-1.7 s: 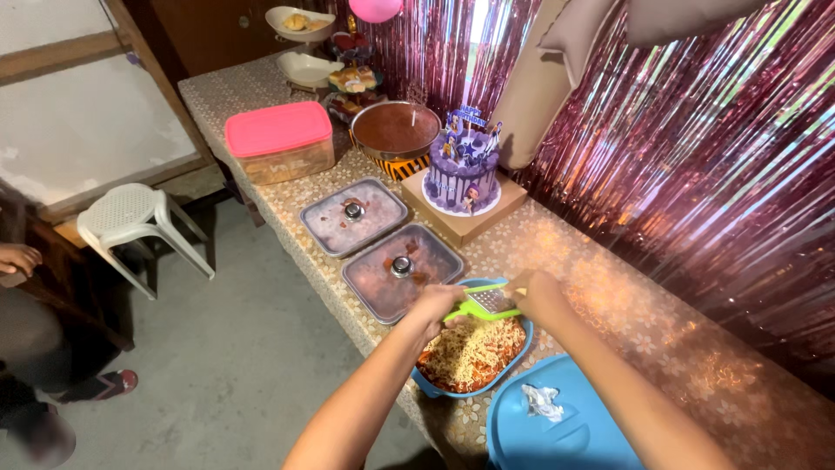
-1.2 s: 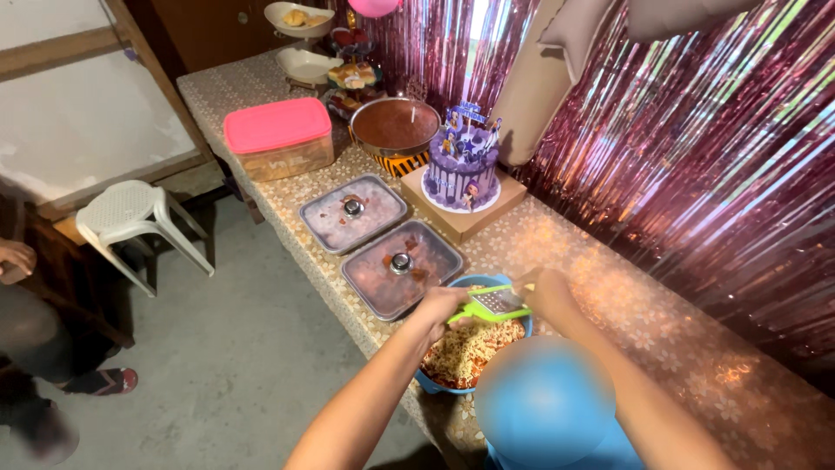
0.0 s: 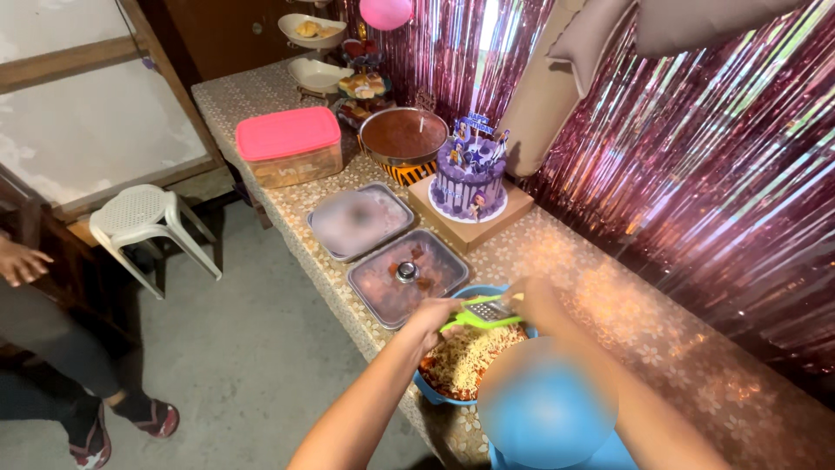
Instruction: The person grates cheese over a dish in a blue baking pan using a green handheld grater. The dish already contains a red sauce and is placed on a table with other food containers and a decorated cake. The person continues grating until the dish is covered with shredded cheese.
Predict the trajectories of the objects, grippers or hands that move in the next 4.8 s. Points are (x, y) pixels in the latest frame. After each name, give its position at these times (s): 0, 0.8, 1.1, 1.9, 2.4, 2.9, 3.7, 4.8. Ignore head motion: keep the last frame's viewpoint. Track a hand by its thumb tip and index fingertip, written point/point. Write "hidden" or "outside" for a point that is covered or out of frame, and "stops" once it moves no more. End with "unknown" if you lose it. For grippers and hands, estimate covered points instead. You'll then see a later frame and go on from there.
green handheld grater: (487, 312) (476, 305) (483, 310) (485, 305) (473, 308) (463, 318) (450, 339) (430, 349)
piece of pale yellow cheese: (517, 296) (514, 292) (515, 290) (517, 287) (508, 293) (492, 304) (481, 322) (459, 333)
left hand: (460, 307)/(471, 304) (449, 300)/(459, 296) (453, 304)/(464, 300) (453, 299)/(463, 298) (443, 301)/(453, 296) (435, 312)/(447, 305) (422, 337)/(428, 321) (399, 351)/(409, 335)
right hand: (512, 306)/(507, 297) (504, 301)/(499, 293) (503, 297)/(501, 288) (502, 293)/(502, 286) (507, 303)/(493, 291) (488, 314)/(482, 302) (480, 321)/(475, 314) (448, 335)/(448, 329)

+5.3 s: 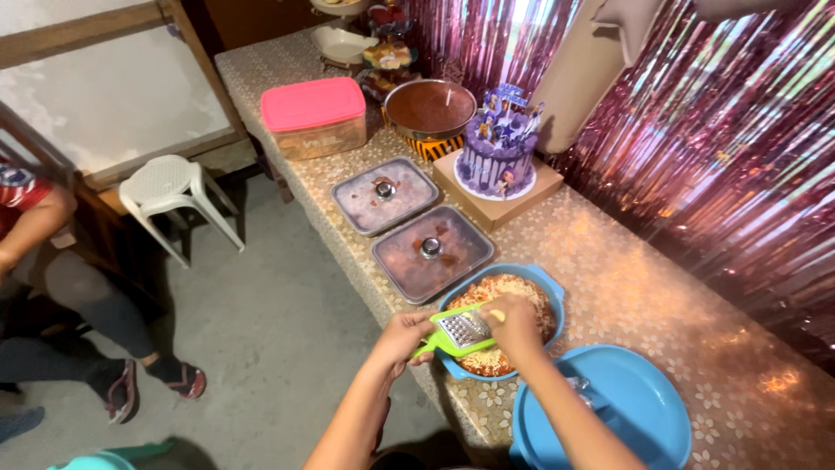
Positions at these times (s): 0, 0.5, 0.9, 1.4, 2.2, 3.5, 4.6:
green handheld grater: (465, 330) (500, 318) (505, 313) (500, 315) (499, 317) (498, 314) (513, 284)
piece of pale yellow cheese: (496, 315) (537, 305) (543, 298) (535, 305) (535, 313) (529, 311) (548, 277)
left hand: (434, 326)/(445, 313) (473, 312)/(484, 302) (471, 308)/(483, 297) (468, 311)/(480, 297) (471, 312)/(482, 297) (470, 311)/(481, 297) (487, 279)/(499, 269)
right hand: (486, 316)/(484, 312) (525, 304)/(527, 297) (535, 293)/(535, 288) (524, 313)/(522, 297) (518, 315)/(523, 306) (515, 312)/(520, 308) (534, 278)/(540, 272)

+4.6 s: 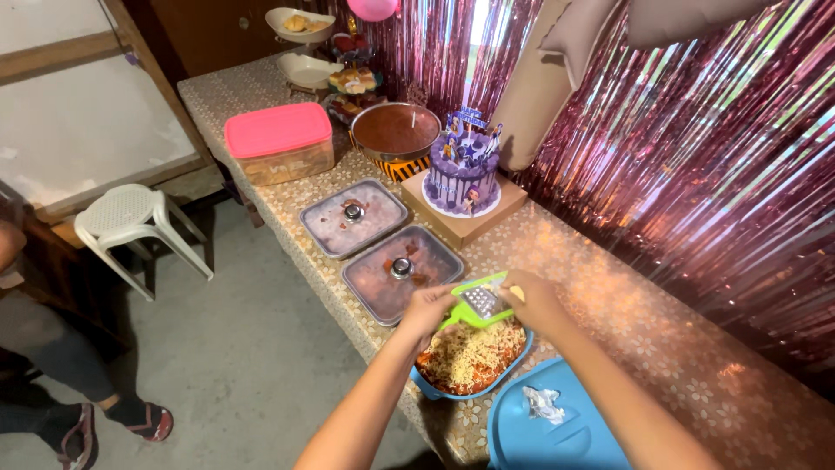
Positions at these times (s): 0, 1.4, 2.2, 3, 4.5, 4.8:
green handheld grater: (481, 302) (489, 284) (462, 290) (455, 308) (457, 322) (455, 319)
piece of pale yellow cheese: (514, 292) (521, 268) (489, 280) (481, 293) (495, 306) (493, 312)
left hand: (456, 298)/(467, 287) (464, 279)/(472, 271) (440, 285)/(448, 276) (428, 308)/(439, 294) (430, 326)/(438, 305) (423, 322)/(431, 304)
right hand: (501, 293)/(507, 288) (511, 272)/(510, 269) (483, 284)/(484, 280) (478, 290)/(480, 289) (480, 306)/(483, 295) (488, 311)/(480, 300)

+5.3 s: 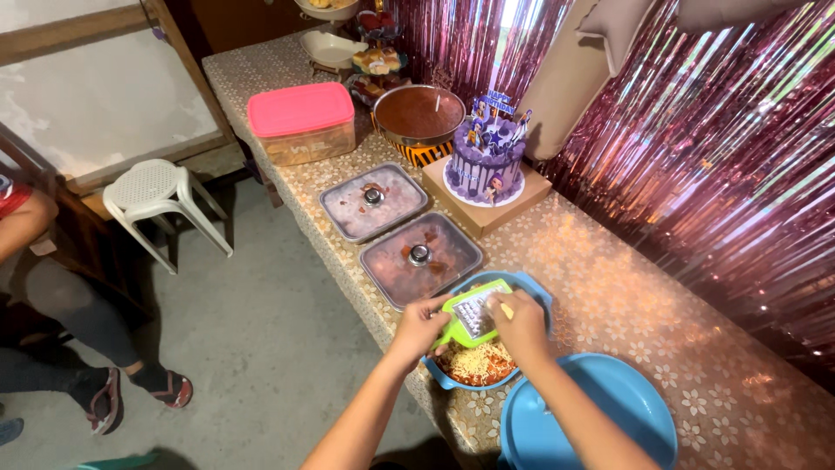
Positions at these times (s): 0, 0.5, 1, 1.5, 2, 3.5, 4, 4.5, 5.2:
green handheld grater: (475, 313) (469, 308) (471, 307) (459, 312) (458, 312) (424, 314) (436, 321) (430, 312) (418, 313)
piece of pale yellow cheese: (504, 309) (500, 297) (503, 292) (486, 308) (494, 297) (469, 338) (463, 307) (451, 303) (451, 319)
left hand: (450, 315)/(457, 294) (447, 309)/(454, 290) (443, 309)/(452, 288) (434, 312)/(442, 293) (429, 316)/(438, 296) (403, 319)/(405, 291) (412, 325)/(420, 299) (411, 316)/(414, 288) (400, 322)/(404, 291)
right hand: (491, 303)/(494, 298) (486, 291)/(494, 280) (492, 288)/(493, 282) (475, 307)/(478, 303) (484, 292)/(489, 290) (461, 324)/(453, 325) (463, 314)/(457, 303) (450, 313)/(450, 300) (451, 327)/(448, 319)

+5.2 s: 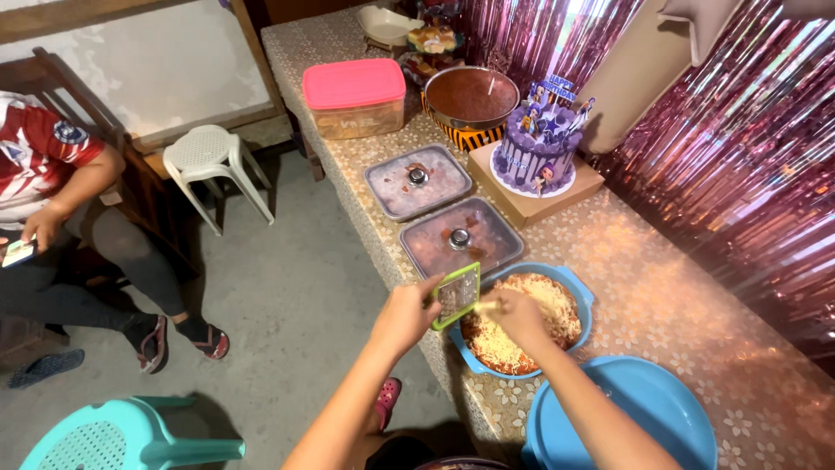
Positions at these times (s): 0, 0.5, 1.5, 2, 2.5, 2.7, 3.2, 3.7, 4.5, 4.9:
green handheld grater: (455, 296) (463, 305) (458, 295) (459, 296) (468, 300) (465, 299) (463, 303) (503, 289) (541, 260) (548, 286)
piece of pale yellow cheese: (485, 307) (489, 299) (485, 291) (480, 294) (495, 284) (479, 291) (479, 292) (530, 283) (564, 263) (577, 283)
left hand: (436, 303)/(443, 273) (443, 307)/(446, 281) (442, 306)/(447, 272) (444, 308)/(446, 275) (447, 308)/(449, 279) (450, 303)/(451, 275) (446, 308)/(453, 281) (485, 288)/(489, 261) (529, 252)/(527, 232) (527, 280)/(528, 262)
right hand: (484, 315)/(482, 306) (482, 304)/(484, 290) (481, 294)/(480, 280) (476, 301)/(482, 284) (491, 287)/(494, 273) (477, 297)/(477, 280) (478, 297)/(482, 282) (524, 285)/(533, 272) (556, 268)/(561, 254) (569, 284)/(576, 269)

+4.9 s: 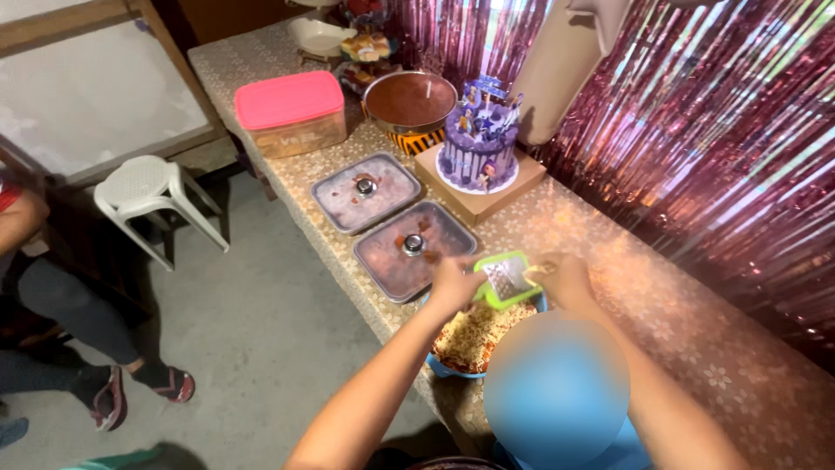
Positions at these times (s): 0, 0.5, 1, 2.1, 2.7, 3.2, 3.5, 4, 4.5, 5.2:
green handheld grater: (505, 279) (483, 312) (484, 330) (479, 333) (483, 331) (477, 333) (477, 335) (482, 334) (473, 326) (476, 324)
piece of pale yellow cheese: (534, 273) (506, 314) (505, 316) (507, 313) (513, 311) (498, 322) (493, 321) (514, 305) (498, 309) (501, 297)
left hand: (484, 277)/(484, 259) (467, 312)/(465, 292) (461, 334)/(460, 311) (454, 337)/(455, 314) (457, 339)/(459, 313) (456, 338)/(460, 312) (457, 340)/(460, 314) (456, 340)/(461, 316) (449, 333)/(452, 306) (451, 330)/(454, 306)
right hand: (526, 275)/(531, 259) (507, 322)/(508, 309) (501, 326)/(502, 312) (500, 315)/(503, 303) (506, 314)/(508, 302) (493, 327)/(494, 317) (491, 327)/(492, 313) (506, 308)/(509, 294) (501, 315)/(494, 305) (500, 301)/(503, 288)

